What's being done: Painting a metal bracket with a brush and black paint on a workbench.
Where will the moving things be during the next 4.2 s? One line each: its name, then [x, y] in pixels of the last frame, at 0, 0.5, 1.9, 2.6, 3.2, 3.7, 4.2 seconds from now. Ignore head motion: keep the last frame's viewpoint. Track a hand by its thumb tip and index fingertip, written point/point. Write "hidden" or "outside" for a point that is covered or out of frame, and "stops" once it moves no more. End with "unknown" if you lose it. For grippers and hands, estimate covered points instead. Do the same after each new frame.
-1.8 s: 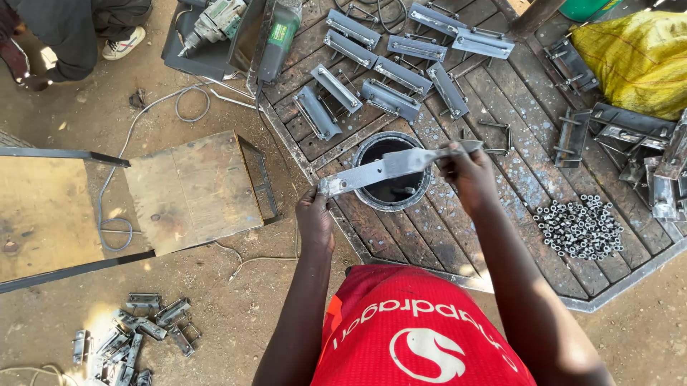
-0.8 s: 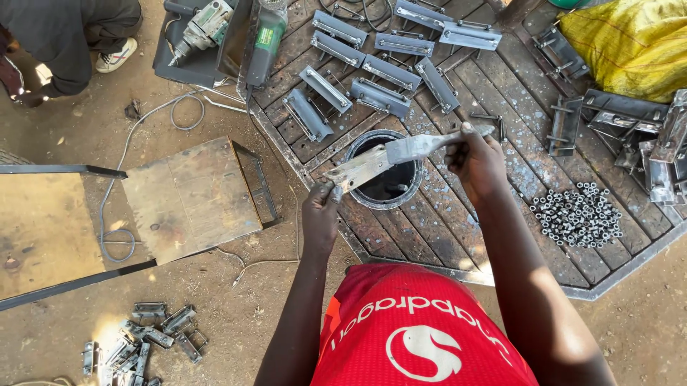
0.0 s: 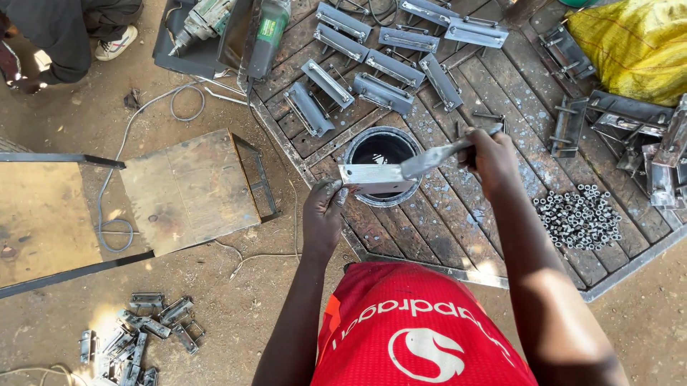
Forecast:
metal angle bracket with holes: [378, 178] [378, 176] [392, 183] [393, 178] [376, 171] stops
paint-covered flat brush: [449, 151] [446, 151] [408, 147] [404, 145] [468, 145] [463, 156] [472, 154]
left hand: [343, 190]/[351, 186] [341, 186]/[345, 180] [356, 186]/[361, 183] [353, 183]/[357, 178] [341, 181]/[345, 176] stops
right hand: [468, 134]/[464, 143] [470, 134]/[464, 143] [428, 135]/[425, 140] [424, 132]/[420, 137] [485, 139]/[484, 141] [480, 146]/[480, 149] [490, 148]/[488, 150]

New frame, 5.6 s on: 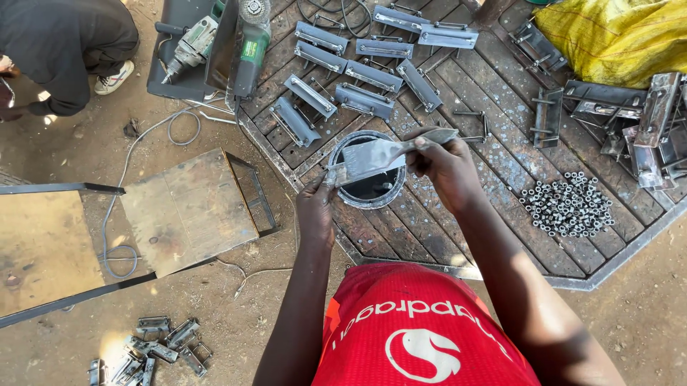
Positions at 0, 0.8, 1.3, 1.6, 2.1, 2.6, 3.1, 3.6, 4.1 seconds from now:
metal angle bracket with holes: [365, 170] [361, 164] [356, 166] [360, 170] [355, 172] [363, 168] [360, 170] [338, 172] [331, 182]
paint-covered flat brush: [398, 149] [398, 142] [419, 144] [399, 146] [397, 152] [470, 143] [425, 150] [414, 148] [385, 160]
left hand: [331, 180]/[331, 173] [324, 171]/[325, 165] [327, 175]/[328, 169] [333, 176]/[333, 169] [336, 174]/[337, 168] [322, 180]/[324, 173] [326, 182]/[326, 174] [305, 192]/[303, 182] [298, 201]/[295, 191]
right hand: [417, 141]/[407, 136] [417, 137]/[411, 137] [428, 124]/[428, 140] [412, 128]/[413, 144] [406, 135]/[406, 149] [483, 130]/[483, 141] [438, 138]/[436, 144] [416, 168]/[411, 150] [399, 202]/[388, 175]

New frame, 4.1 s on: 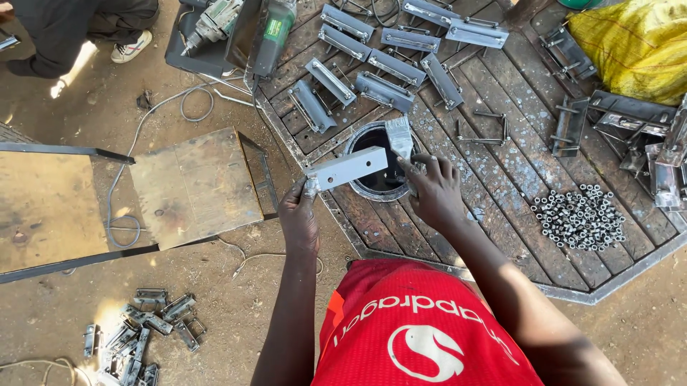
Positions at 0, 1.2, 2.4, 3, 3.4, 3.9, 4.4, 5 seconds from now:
metal angle bracket with holes: [347, 169] [356, 185] [340, 191] [367, 162] [376, 154] [374, 157] [374, 158] [320, 156]
paint-covered flat brush: [404, 152] [394, 141] [400, 157] [466, 114] [427, 139] [455, 123] [432, 140] [367, 157]
left hand: [312, 185]/[310, 175] [354, 199]/[349, 191] [306, 194]/[312, 199] [321, 178]/[326, 175] [341, 167]/[343, 171] [331, 170]/[333, 170] [332, 171]/[337, 166] [284, 171]/[287, 168]
right hand: [413, 197]/[405, 167] [364, 181]/[370, 176] [394, 201]/[411, 158] [506, 104]/[500, 100] [445, 117]/[444, 112] [473, 102]/[472, 100] [451, 124]/[448, 119] [369, 166]/[367, 155]

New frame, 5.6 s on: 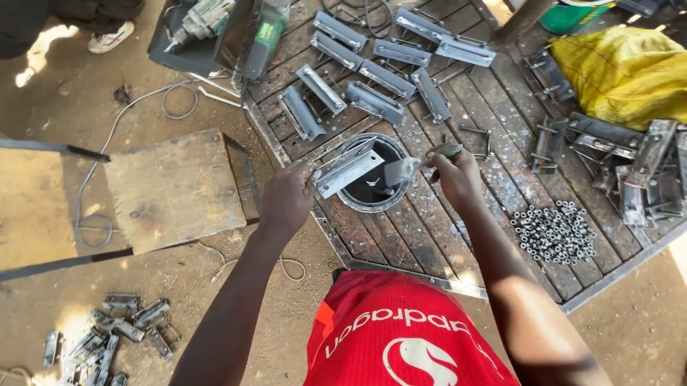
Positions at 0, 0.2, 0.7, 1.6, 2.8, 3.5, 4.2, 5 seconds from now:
metal angle bracket with holes: [348, 168] [350, 165] [344, 166] [365, 169] [368, 172] [376, 175] [369, 173] [363, 172]
paint-covered flat brush: [419, 164] [419, 164] [419, 163] [394, 160] [467, 150] [440, 151] [444, 151] [477, 149]
left hand: [306, 181]/[311, 177] [312, 180]/[315, 174] [306, 184]/[312, 175] [329, 175]/[338, 171] [318, 179]/[325, 170] [332, 169]/[338, 181] [330, 164]/[336, 171] [318, 167]/[326, 171]
right hand: [431, 159]/[430, 160] [426, 162]/[426, 164] [436, 157]/[432, 161] [407, 147]/[405, 150] [482, 141]/[480, 144] [461, 155]/[455, 147] [460, 154]/[455, 148] [494, 149]/[489, 150]

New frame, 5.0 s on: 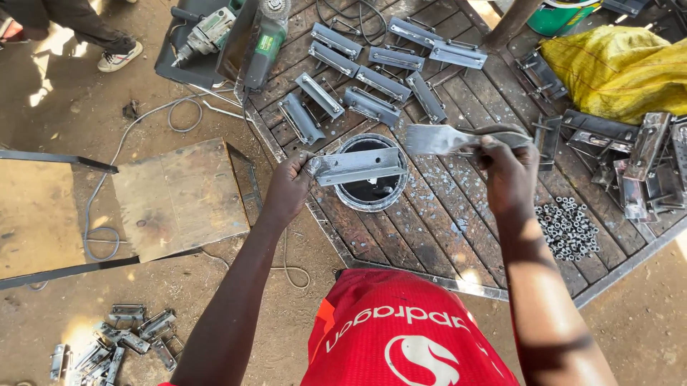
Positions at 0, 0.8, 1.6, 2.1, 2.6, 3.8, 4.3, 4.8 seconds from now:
metal angle bracket with holes: [359, 166] [370, 169] [359, 159] [378, 172] [379, 171] [389, 156] [380, 152] [373, 142]
paint-covered flat brush: [467, 140] [398, 153] [475, 138] [425, 147] [446, 151] [415, 159] [485, 145] [496, 132]
left hand: [314, 162]/[322, 166] [332, 153]/[339, 162] [316, 156]/[325, 164] [342, 160]/[348, 171] [347, 169]/[352, 174] [350, 176]/[348, 179] [348, 180]/[347, 183] [348, 183]/[347, 183]
right hand: [483, 139]/[479, 141] [414, 151]/[409, 148] [493, 138]/[490, 133] [440, 143]/[436, 138] [462, 139]/[460, 141] [431, 160]/[425, 153] [500, 147]/[495, 141] [504, 138]/[507, 127]

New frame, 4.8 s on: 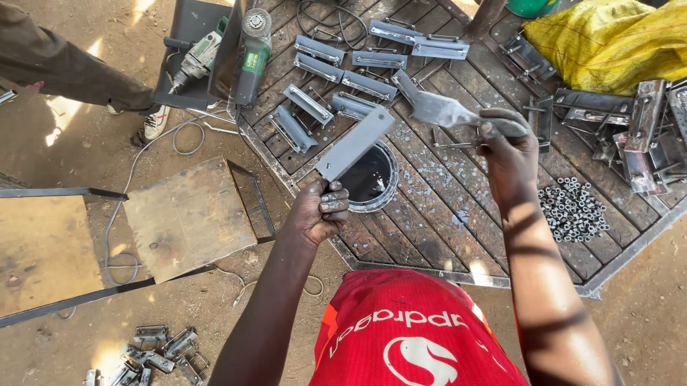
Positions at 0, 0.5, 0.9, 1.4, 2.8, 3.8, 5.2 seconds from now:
metal angle bracket with holes: [355, 144] [364, 133] [361, 135] [324, 160] [358, 164] [375, 187] [362, 194]
paint-covered flat brush: [470, 119] [417, 155] [473, 89] [388, 147] [368, 146] stops
left hand: [336, 186]/[334, 187] [352, 185]/[346, 184] [345, 185]/[339, 187] [306, 185]/[315, 186] [349, 177]/[364, 186] [371, 174]/[371, 171] [332, 182]/[333, 182]
right hand: [482, 124]/[485, 113] [438, 157]/[436, 144] [491, 102]/[494, 89] [399, 165]/[392, 151] [362, 187]/[366, 189] [382, 174]/[388, 170] [472, 158]/[473, 152]

